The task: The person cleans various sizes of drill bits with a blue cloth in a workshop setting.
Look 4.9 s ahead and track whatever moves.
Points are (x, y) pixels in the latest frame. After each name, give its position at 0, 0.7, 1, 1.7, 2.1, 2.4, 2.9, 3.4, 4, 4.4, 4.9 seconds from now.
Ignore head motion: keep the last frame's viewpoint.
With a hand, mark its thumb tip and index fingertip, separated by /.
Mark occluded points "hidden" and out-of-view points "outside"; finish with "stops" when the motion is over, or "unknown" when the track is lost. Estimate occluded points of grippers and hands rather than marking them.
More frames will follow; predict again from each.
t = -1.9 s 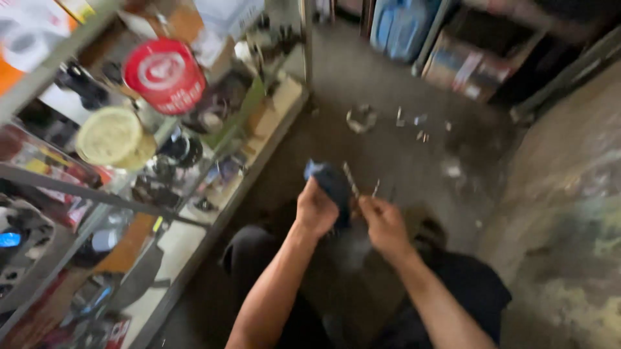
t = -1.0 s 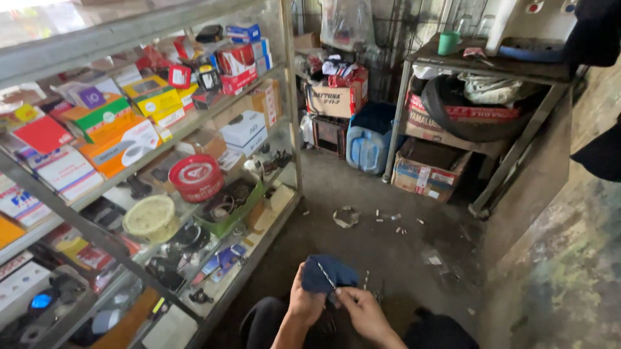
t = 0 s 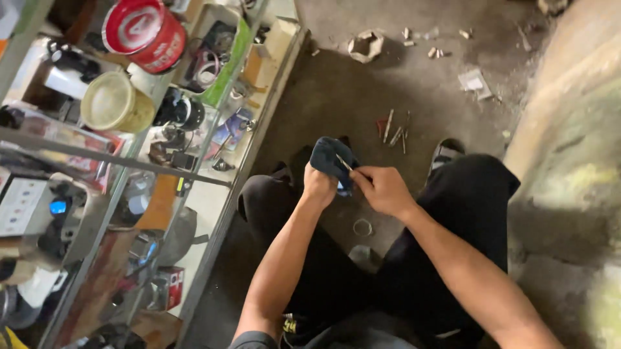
blue cloth: (332, 158) (345, 167) (333, 159) (336, 157) (345, 162) (345, 174) (333, 162) (337, 161) (353, 160) (339, 165) (353, 179)
silver twist drill bit: (345, 165) (353, 171) (347, 167) (345, 166) (348, 162) (340, 152) (343, 173) (334, 179) (337, 175) (339, 173) (342, 193)
left hand: (330, 152)/(339, 150) (337, 159)/(343, 157) (328, 150)/(334, 149) (330, 150)/(337, 144) (344, 156)/(349, 150) (347, 169)/(352, 162) (336, 161)/(338, 148) (326, 154)/(332, 153) (337, 159)/(336, 146) (329, 153)/(340, 153) (345, 168)/(356, 160)
right hand: (352, 175)/(353, 180) (355, 182)/(360, 179) (349, 179)/(353, 174) (353, 178)/(352, 181) (354, 174)/(356, 173) (358, 169)/(351, 178) (346, 181)/(344, 191) (336, 185)/(336, 187) (346, 184)/(349, 187) (339, 189)/(340, 193) (363, 159)/(357, 148)

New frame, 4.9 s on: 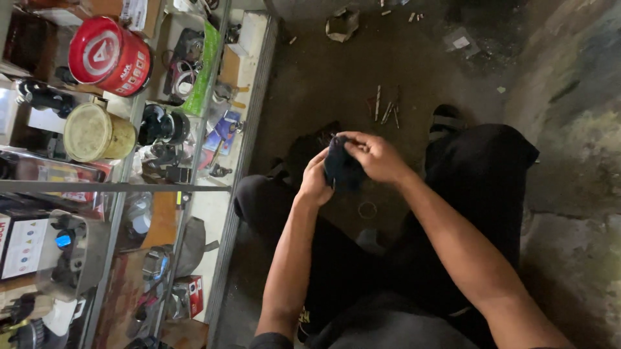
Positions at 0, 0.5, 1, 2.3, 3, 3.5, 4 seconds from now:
blue cloth: (342, 165) (338, 169) (359, 132) (378, 130) (367, 153) (363, 157) (358, 162)
silver twist drill bit: (334, 180) (342, 165) (350, 149) (352, 138) (353, 146) (335, 150) (335, 155)
left hand: (333, 155)/(342, 143) (336, 157)/(336, 154) (343, 155)/(347, 154) (343, 157)/(345, 154) (344, 163)/(341, 158) (315, 147)/(319, 144) (320, 150)/(320, 142)
right hand: (347, 143)/(340, 132) (342, 150)/(335, 149) (376, 118)/(365, 124) (401, 113)/(392, 101) (380, 129)/(379, 120) (364, 153)/(361, 149) (357, 160)/(359, 157)

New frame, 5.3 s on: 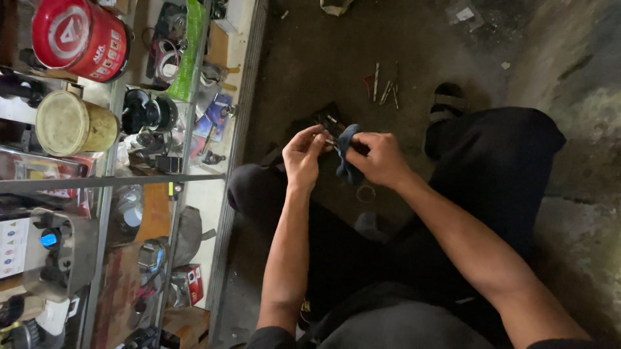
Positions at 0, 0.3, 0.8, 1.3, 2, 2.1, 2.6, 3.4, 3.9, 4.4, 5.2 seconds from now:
blue cloth: (347, 150) (348, 143) (348, 140) (347, 139) (355, 160) (354, 156) (355, 119) (365, 123) (361, 126) (366, 122) (378, 104)
silver twist drill bit: (331, 142) (335, 141) (335, 140) (333, 136) (341, 140) (342, 141) (349, 145) (351, 143) (349, 147) (342, 137) (340, 139)
left hand: (322, 135)/(321, 127) (327, 135)/(325, 124) (328, 137)/(327, 129) (331, 137)/(332, 126) (345, 141)/(349, 123) (348, 141)/(346, 119) (353, 150)/(344, 138) (353, 149)/(350, 141) (351, 147)/(346, 140) (327, 138)/(330, 137) (316, 139)/(320, 139)
right hand: (345, 150)/(348, 145) (348, 146)/(349, 141) (347, 148)/(349, 139) (347, 149)/(349, 141) (355, 142)/(347, 142) (359, 138)/(349, 138) (366, 125)/(361, 130) (365, 126)/(364, 127) (356, 132)/(356, 130) (364, 123)/(361, 125) (375, 118)/(374, 118)

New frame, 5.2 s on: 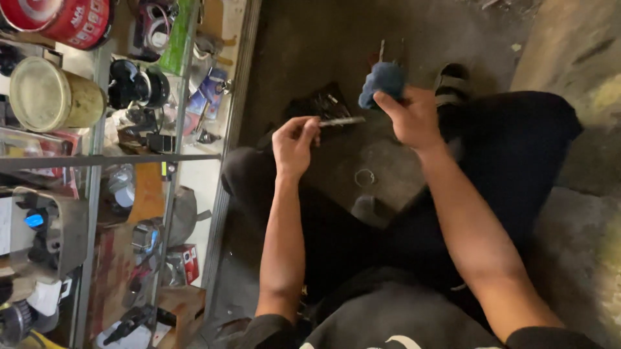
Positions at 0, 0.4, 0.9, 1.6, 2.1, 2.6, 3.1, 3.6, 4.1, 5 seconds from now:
blue cloth: (381, 83) (338, 132) (359, 114) (348, 130) (341, 121) (348, 120) (351, 108) (349, 122) (363, 116) (350, 129)
silver twist drill bit: (340, 121) (325, 130) (315, 120) (314, 121) (310, 119) (316, 118) (319, 112) (347, 130) (347, 106) (351, 108)
left hand: (315, 120)/(319, 120) (312, 119)/(315, 120) (280, 114)/(289, 114) (325, 122)/(328, 118) (315, 118)/(322, 117) (315, 119)/(325, 104) (318, 118)/(324, 114) (346, 134)/(348, 137) (339, 133)/(345, 130) (345, 135)/(346, 133)
right hand: (378, 98)/(377, 98) (349, 141)/(344, 135) (363, 120)/(354, 117) (347, 126)/(344, 118) (343, 134)/(338, 126) (350, 127)/(343, 122) (355, 117)/(352, 120) (354, 122)/(348, 115) (371, 104)/(362, 100) (359, 121)/(351, 118)

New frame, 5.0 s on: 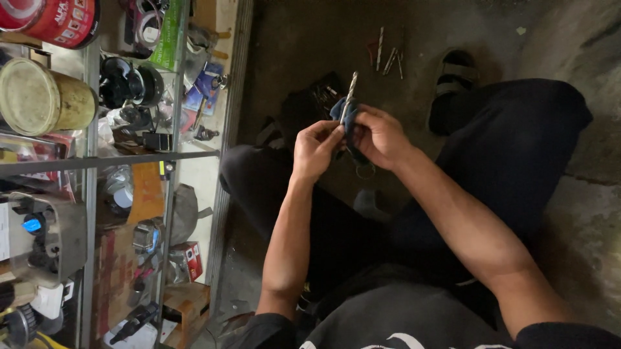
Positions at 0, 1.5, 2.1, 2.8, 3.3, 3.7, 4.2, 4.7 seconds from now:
blue cloth: (347, 121) (367, 104) (368, 104) (367, 99) (376, 95) (379, 96) (383, 94) (382, 100)
silver twist drill bit: (348, 99) (380, 102) (378, 104) (373, 107) (379, 114) (378, 115) (379, 120) (382, 120)
left hand: (343, 128)/(343, 125) (362, 126)/(373, 135) (367, 132)/(368, 127) (369, 131)/(362, 123) (367, 135)/(373, 135) (369, 132)/(367, 128) (370, 137)/(369, 131) (372, 135)/(372, 131)
right hand: (357, 113)/(349, 110) (388, 102)/(379, 110) (385, 102)/(382, 112) (387, 97)/(386, 108) (402, 91)/(403, 100) (398, 93)/(399, 106) (401, 95)/(391, 97) (407, 95)/(398, 108)

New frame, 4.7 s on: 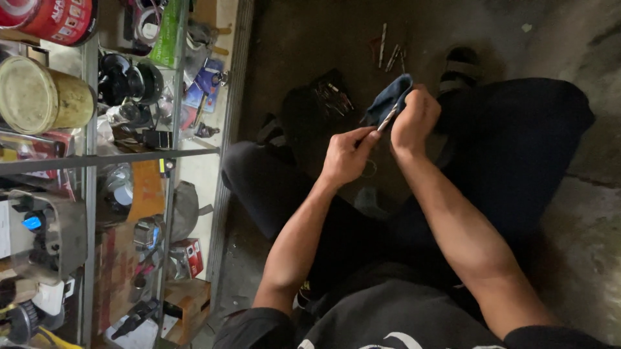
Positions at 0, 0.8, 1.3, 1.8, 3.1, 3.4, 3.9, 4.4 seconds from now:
blue cloth: (388, 98) (363, 91) (365, 103) (373, 92) (368, 97) (353, 93) (359, 98) (361, 98)
silver twist drill bit: (387, 118) (362, 107) (366, 122) (355, 112) (353, 101) (354, 104) (365, 112) (359, 120)
left hand: (377, 133)/(377, 129) (355, 128)/(355, 121) (356, 135)/(365, 139) (345, 123)/(344, 118) (343, 122)/(355, 129) (345, 124)/(357, 129) (356, 129)/(366, 135) (357, 133)/(361, 133)
right hand: (414, 94)/(404, 107) (377, 87)/(370, 80) (385, 86)/(377, 90) (375, 88)/(371, 91) (386, 81)/(371, 88) (381, 88)/(370, 88) (379, 93)/(372, 81) (374, 91)/(360, 88)

